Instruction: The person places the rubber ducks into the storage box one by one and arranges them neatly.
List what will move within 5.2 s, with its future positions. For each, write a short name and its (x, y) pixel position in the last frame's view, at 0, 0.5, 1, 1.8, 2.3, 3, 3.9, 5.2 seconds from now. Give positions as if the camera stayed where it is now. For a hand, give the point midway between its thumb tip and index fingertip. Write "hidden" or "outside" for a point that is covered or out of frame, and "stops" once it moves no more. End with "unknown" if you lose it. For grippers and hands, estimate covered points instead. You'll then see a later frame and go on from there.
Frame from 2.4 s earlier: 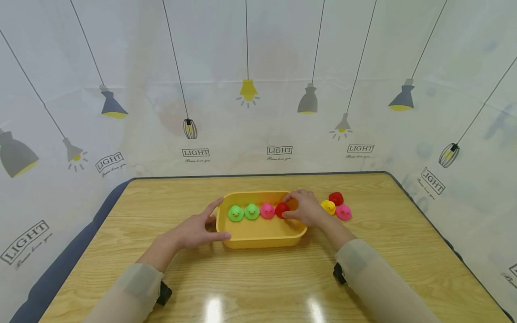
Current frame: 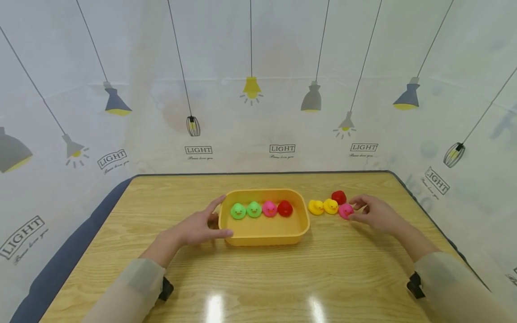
pink rubber duck: (346, 211) (346, 211) (349, 210) (308, 208) (279, 215) (247, 220) (243, 227) (238, 227)
right hand: (344, 208) (343, 210) (345, 207) (308, 208) (280, 215) (249, 218) (244, 223) (243, 224)

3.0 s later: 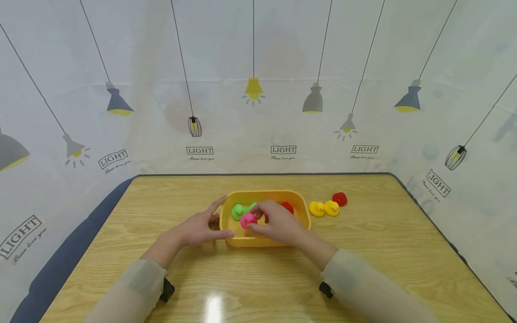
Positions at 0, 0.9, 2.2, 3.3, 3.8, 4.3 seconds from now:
pink rubber duck: (248, 221) (244, 228) (239, 228) stops
right hand: (250, 219) (245, 224) (244, 225) (272, 212) (303, 213) (327, 216)

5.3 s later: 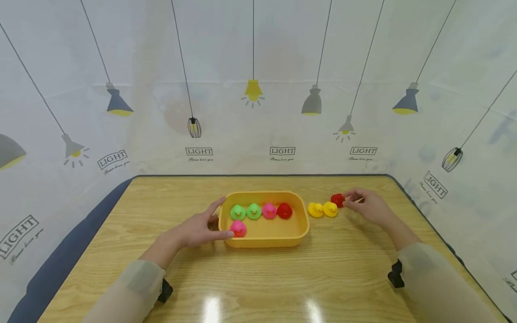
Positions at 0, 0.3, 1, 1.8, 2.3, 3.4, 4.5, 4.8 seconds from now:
red rubber duck: (338, 200) (338, 200) (338, 199) (341, 197) (331, 196) (274, 213) (261, 227) (261, 228)
right hand: (339, 198) (336, 194) (337, 195) (339, 196) (330, 196) (276, 212) (262, 224) (262, 225)

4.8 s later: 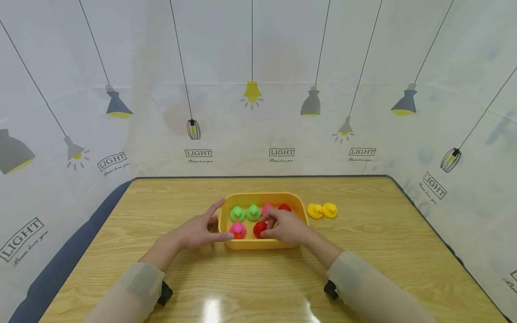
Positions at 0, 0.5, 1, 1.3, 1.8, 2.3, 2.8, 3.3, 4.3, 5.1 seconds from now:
right hand: (262, 226) (261, 226) (260, 225) (260, 225) (260, 225) (267, 216) (301, 209) (328, 213) (329, 207) (333, 204)

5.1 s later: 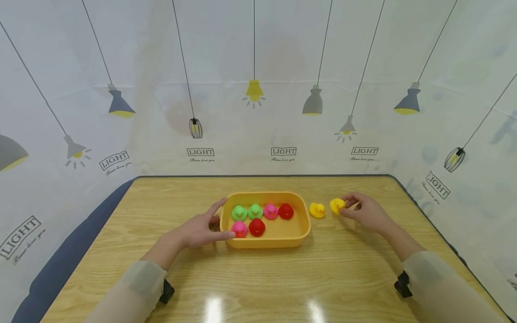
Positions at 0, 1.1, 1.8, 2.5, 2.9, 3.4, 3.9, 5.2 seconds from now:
yellow rubber duck: (338, 206) (285, 210) (275, 213) (275, 224) stops
right hand: (335, 204) (288, 209) (277, 213) (277, 222) (276, 223) (276, 222) (276, 222) (315, 211)

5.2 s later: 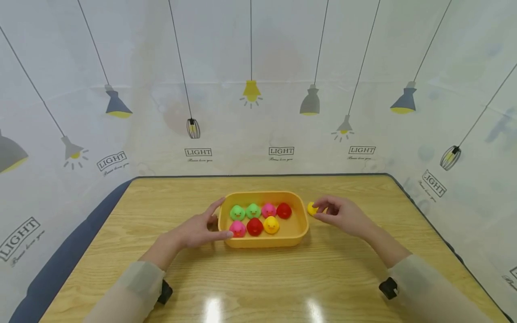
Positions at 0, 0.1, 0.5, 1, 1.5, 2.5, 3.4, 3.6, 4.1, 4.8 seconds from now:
yellow rubber duck: (313, 209) (313, 209) (313, 209) (313, 209) (313, 209) (317, 208) (311, 201) (302, 205) (289, 216) (288, 225)
right hand: (312, 210) (317, 211) (329, 214) (325, 206) (317, 203) (316, 206) (313, 200) (305, 204) (292, 214) (289, 222)

